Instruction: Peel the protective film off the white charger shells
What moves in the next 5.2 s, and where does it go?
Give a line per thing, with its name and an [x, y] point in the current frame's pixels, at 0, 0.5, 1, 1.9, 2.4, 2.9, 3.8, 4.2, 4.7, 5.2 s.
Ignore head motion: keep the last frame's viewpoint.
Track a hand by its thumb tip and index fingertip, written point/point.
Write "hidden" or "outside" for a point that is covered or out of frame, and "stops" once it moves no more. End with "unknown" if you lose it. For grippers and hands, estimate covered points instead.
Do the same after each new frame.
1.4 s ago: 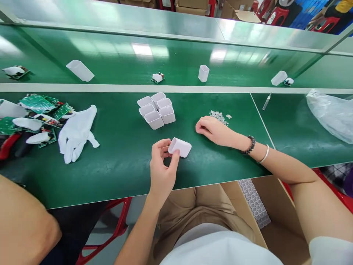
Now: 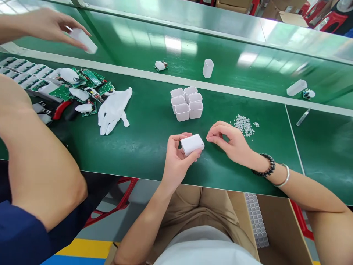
white charger shell: [192, 144] [191, 144] [191, 146] [193, 149] [195, 151] [195, 151] [192, 149] stops
left hand: [201, 150]/[186, 141] [202, 151]/[185, 142] [202, 153]/[186, 143] [202, 154]/[196, 141] [205, 158]/[199, 142] [205, 158]/[199, 143] [202, 154]/[196, 142] stops
right hand: [209, 136]/[210, 142] [206, 142]/[203, 148] [200, 146]/[205, 146] [200, 152]/[208, 155] unknown

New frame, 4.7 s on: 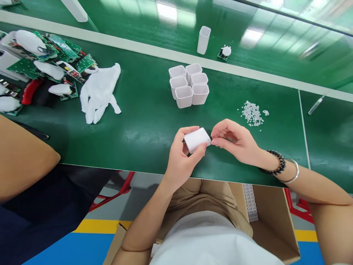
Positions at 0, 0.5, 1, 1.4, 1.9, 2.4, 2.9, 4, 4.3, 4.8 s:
white charger shell: [197, 140] [197, 140] [196, 140] [196, 140] [198, 141] [203, 141] [204, 142] [205, 138] [226, 195] [214, 187]
left hand: [206, 143]/[199, 131] [207, 143]/[199, 131] [207, 143]/[199, 130] [206, 144]/[198, 130] [206, 148]/[204, 133] [210, 148]/[206, 133] [208, 150]/[207, 135] [208, 149]/[205, 133] [230, 197]/[231, 184] [215, 166]/[213, 177]
right hand: [212, 141]/[214, 141] [214, 139]/[211, 144] [214, 141]/[209, 144] [214, 140]/[210, 143] [209, 144]/[213, 146] [213, 146]/[217, 148] [214, 149]/[218, 153] [213, 147]/[219, 150] [228, 207]/[230, 182] [212, 190]/[216, 181]

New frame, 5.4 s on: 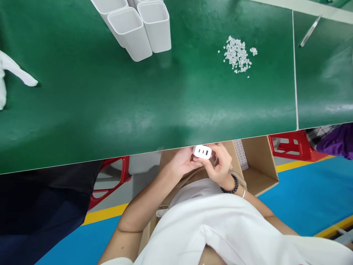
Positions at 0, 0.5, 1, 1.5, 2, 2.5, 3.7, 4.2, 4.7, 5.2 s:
white charger shell: [202, 152] [209, 159] outside outside outside stops
white charger shell: [156, 26] [156, 26] [156, 26] [156, 26] [163, 34] [145, 94] [144, 99] [177, 99] [179, 101] [184, 107]
left hand: [204, 144]/[203, 146] [206, 145]/[206, 153] [165, 122]/[175, 123] [144, 101]/[154, 106] [147, 99]/[145, 92] [151, 112]/[132, 79] [150, 109]/[135, 85] [184, 111]/[167, 86] [200, 103]/[181, 84] [204, 105]/[190, 84]
right hand: [198, 158]/[203, 151] [206, 166]/[206, 157] [271, 33]/outside outside [172, 48]/[179, 60] [211, 67]/[204, 69] [249, 73]/[248, 77] [251, 73]/[251, 77] [193, 88]/[190, 95] [187, 90]/[188, 95]

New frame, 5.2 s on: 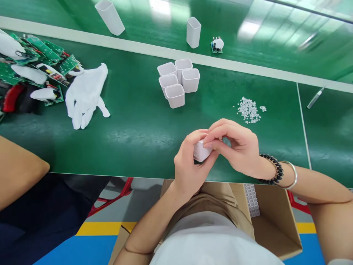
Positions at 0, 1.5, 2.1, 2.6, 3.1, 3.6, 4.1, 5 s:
left hand: [217, 149]/[208, 136] [215, 149]/[206, 137] [213, 147]/[205, 138] [217, 157]/[214, 145] [217, 155]/[211, 147] stops
right hand: [206, 141]/[206, 147] [209, 146]/[201, 148] [206, 146]/[198, 149] [205, 145]/[205, 146] [204, 149]/[208, 152] stops

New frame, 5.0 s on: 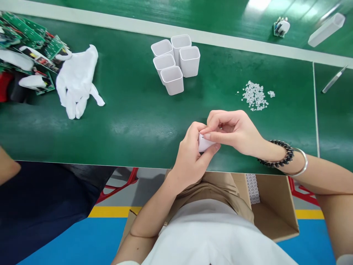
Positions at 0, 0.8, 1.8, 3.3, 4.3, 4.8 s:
white charger shell: [206, 143] hidden outside hidden hidden hidden
white charger shell: [173, 80] [173, 80] [173, 80] [185, 123] stops
left hand: [218, 144]/[211, 137] [217, 143]/[213, 138] [188, 117]/[181, 77] [182, 124]/[173, 114] [180, 124]/[170, 111] [182, 124]/[173, 111]
right hand: [202, 137]/[210, 141] [203, 147]/[213, 142] outside [271, 90]/[269, 93] [279, 94]/[278, 97] [278, 88]/[275, 89]

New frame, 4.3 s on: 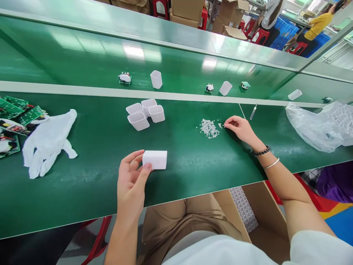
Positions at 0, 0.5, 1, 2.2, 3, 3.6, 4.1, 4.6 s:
white charger shell: [155, 160] [156, 160] [156, 160] [150, 166] [150, 161] [148, 161] [148, 161] [151, 164]
left hand: [150, 162]/[142, 152] [152, 162]/[145, 152] [151, 162]/[145, 152] [145, 164]/[155, 162] [162, 162]/[155, 154] [160, 161]/[152, 154] [162, 163]/[150, 154] [162, 166]/[151, 157]
right hand: [224, 125]/[225, 126] [222, 121]/[222, 121] [214, 119]/[213, 120] [160, 157]/[163, 162] [163, 153]/[162, 159] [164, 155]/[162, 161] [159, 159]/[163, 156] [159, 161]/[168, 162]

